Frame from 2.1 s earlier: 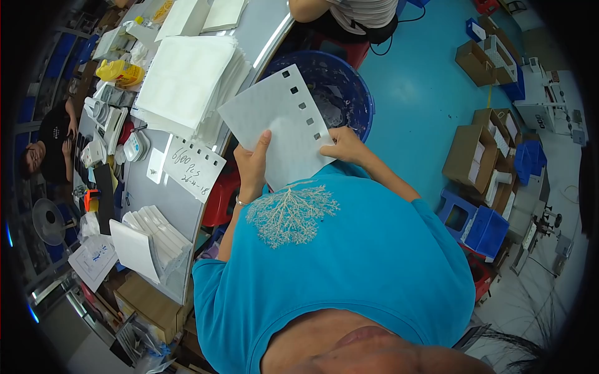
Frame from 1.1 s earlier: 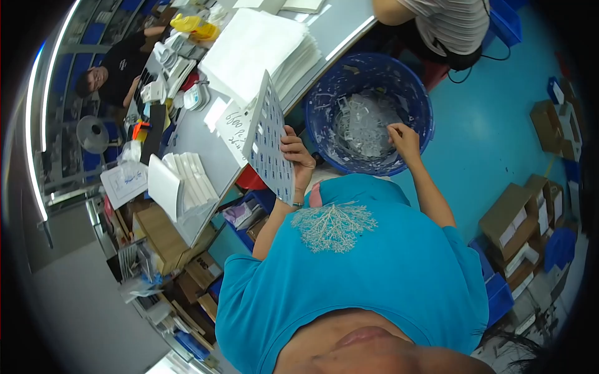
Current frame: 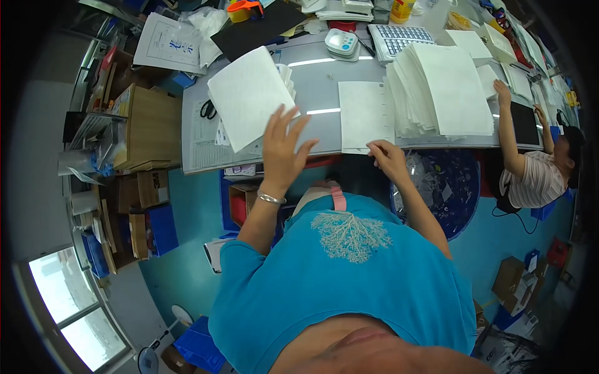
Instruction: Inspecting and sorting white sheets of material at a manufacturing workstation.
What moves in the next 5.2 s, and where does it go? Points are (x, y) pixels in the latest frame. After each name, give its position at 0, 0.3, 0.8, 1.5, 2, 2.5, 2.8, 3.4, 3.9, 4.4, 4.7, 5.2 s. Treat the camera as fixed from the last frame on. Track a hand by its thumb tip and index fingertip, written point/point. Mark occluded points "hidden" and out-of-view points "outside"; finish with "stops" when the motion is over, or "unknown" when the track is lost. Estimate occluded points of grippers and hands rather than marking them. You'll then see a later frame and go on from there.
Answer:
white die-cut sheets: (252, 97) (252, 97) (245, 89) (384, 147) (432, 206) (444, 226) (449, 226) (456, 225) stops
left hand: (315, 139)/(311, 116) (278, 129)/(271, 107) (269, 120)/(269, 106) (351, 159)/(345, 133) (426, 194)/(424, 180) (448, 217)/(442, 211) (454, 216)/(447, 210) (464, 219)/(457, 212) (465, 214)/(458, 207) stops
right hand: (373, 147)/(370, 146) (344, 133)/(340, 133) (344, 141)/(339, 145) (400, 160)/(395, 143) (490, 190)/(470, 175) (480, 218)/(477, 210) (483, 228)/(479, 221) (478, 228)/(477, 222) (477, 233)/(474, 225) (485, 227)/(483, 224) (478, 228)/(474, 224) (469, 229)/(465, 223)

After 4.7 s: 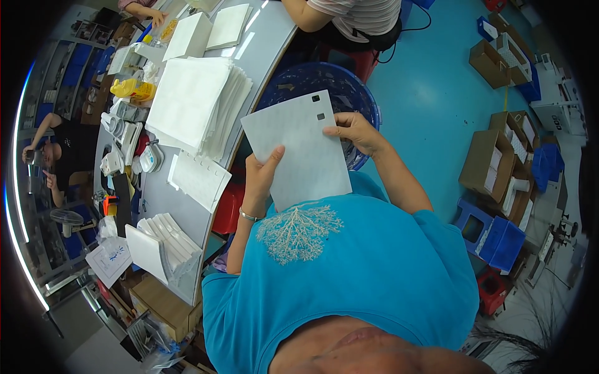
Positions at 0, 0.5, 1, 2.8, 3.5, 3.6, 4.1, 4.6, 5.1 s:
white die-cut sheets: (299, 150) (303, 151) (301, 150) (292, 149) (291, 149) (287, 148) (278, 148) (284, 150) (266, 163)
left hand: (282, 147)/(284, 144) (285, 148)/(286, 145) (285, 148)/(284, 144) (277, 151)/(275, 145) (275, 150)/(274, 145) (271, 151)/(270, 145) (257, 153)/(255, 147) (268, 155)/(268, 151) (249, 172)/(250, 166)
right hand: (327, 127)/(325, 126) (326, 136)/(321, 136) (329, 148)/(325, 145) (330, 160)/(324, 155) (328, 161)/(331, 159) (326, 157)/(330, 155) (328, 142)/(322, 136) (329, 162)/(329, 154) (320, 154)/(319, 149)

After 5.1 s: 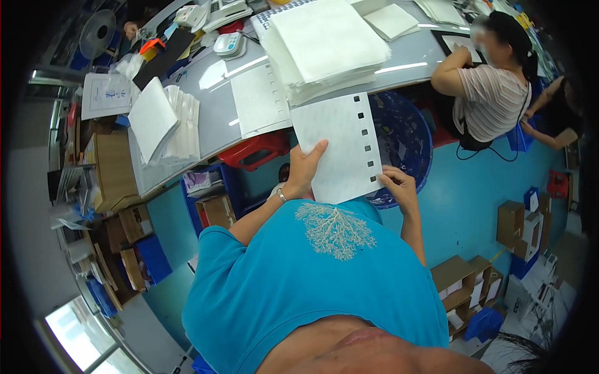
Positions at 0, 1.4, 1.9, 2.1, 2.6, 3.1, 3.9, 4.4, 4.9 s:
white die-cut sheets: (260, 98) (253, 92) (299, 147) (296, 149) (315, 159) (260, 107) (253, 108) stops
white die-cut sheets: (338, 147) (329, 156) hidden hidden hidden hidden hidden hidden hidden
white sheet with handwritten count and date: hidden (254, 103) (254, 103) (254, 103) (250, 98) (194, 32) (311, 42) stops
left hand: (326, 143)/(326, 137) (256, 117)/(260, 102) (295, 189)/(307, 167) (301, 196)/(308, 170) (244, 124)/(246, 112) (177, 88)/(176, 70) (197, 116)/(171, 92) (168, 141)/(161, 122) (165, 139)/(162, 123)
right hand: (379, 179)/(380, 174) (344, 166)/(349, 158) (329, 143)/(322, 142) (321, 160)/(324, 149) (336, 172)/(340, 159) (285, 115)/(286, 103) (347, 181)/(346, 175) (313, 155)/(309, 148) (309, 161)/(305, 154)

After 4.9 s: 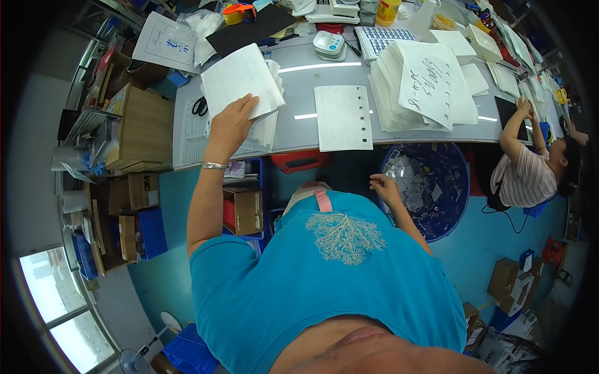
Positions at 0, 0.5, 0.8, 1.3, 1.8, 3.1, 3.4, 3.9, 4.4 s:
white die-cut sheets: (238, 84) (258, 81) (353, 125) (425, 188) (443, 207) (435, 223) (437, 222) (433, 219) (438, 221)
left hand: (252, 116)/(256, 97) (265, 110)/(277, 90) (351, 183)/(371, 160) (408, 174)/(405, 146) (422, 192)/(421, 186) (423, 209)/(415, 207) (423, 209)/(418, 206) (422, 206)/(417, 201) (433, 209)/(425, 204)
right hand: (375, 184)/(371, 177) (365, 141)/(350, 143) (379, 124)/(371, 111) (457, 176)/(456, 156) (487, 197)/(478, 184) (465, 216)/(460, 207) (471, 219)/(465, 212) (461, 215)/(454, 210) (454, 216)/(448, 213)

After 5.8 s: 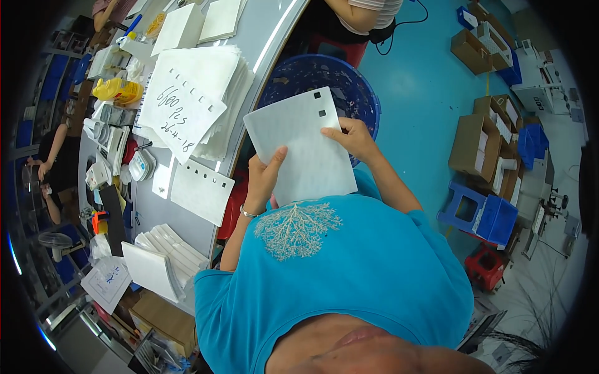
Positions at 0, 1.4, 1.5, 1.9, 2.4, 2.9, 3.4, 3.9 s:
white die-cut sheets: (301, 147) (301, 151) (300, 150) (296, 147) (296, 143) (286, 143) (291, 143) (291, 140)
left hand: (284, 148)/(287, 145) (283, 156)/(282, 151) (281, 154)/(282, 151) (277, 152)/(277, 147) (278, 146)/(277, 143) (269, 148)/(268, 144) (280, 151)/(277, 146) (279, 147)/(272, 142)
right hand: (324, 132)/(324, 130) (332, 154)/(332, 153) (328, 152)/(329, 152) (331, 159)/(328, 157) (335, 157)/(335, 159) (342, 148)/(342, 147) (341, 161)/(334, 156) (346, 152)/(344, 156)

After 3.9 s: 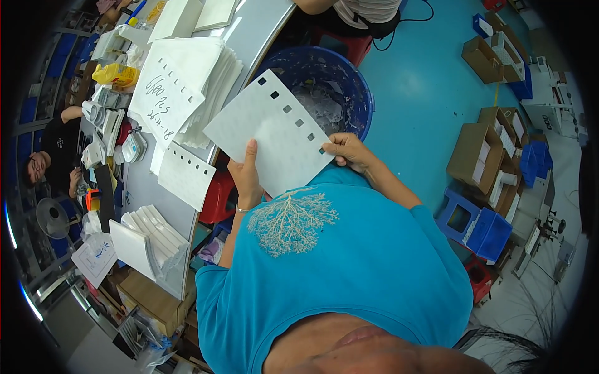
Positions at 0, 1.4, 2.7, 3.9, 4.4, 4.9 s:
white die-cut sheets: (271, 133) (233, 169) (191, 175) stops
white die-cut sheets: hidden (132, 254) (119, 269) (113, 276) (144, 238) (209, 201)
left hand: (253, 140)/(250, 134) (231, 162)/(239, 145) (155, 253)/(142, 250) (146, 256)/(137, 252) (162, 238)/(153, 225) (213, 190)/(216, 176)
right hand: (324, 148)/(323, 152) (329, 112)/(328, 111) (228, 159)/(227, 155) (151, 202)/(157, 200) (182, 195)/(179, 186) (243, 130)/(231, 123)

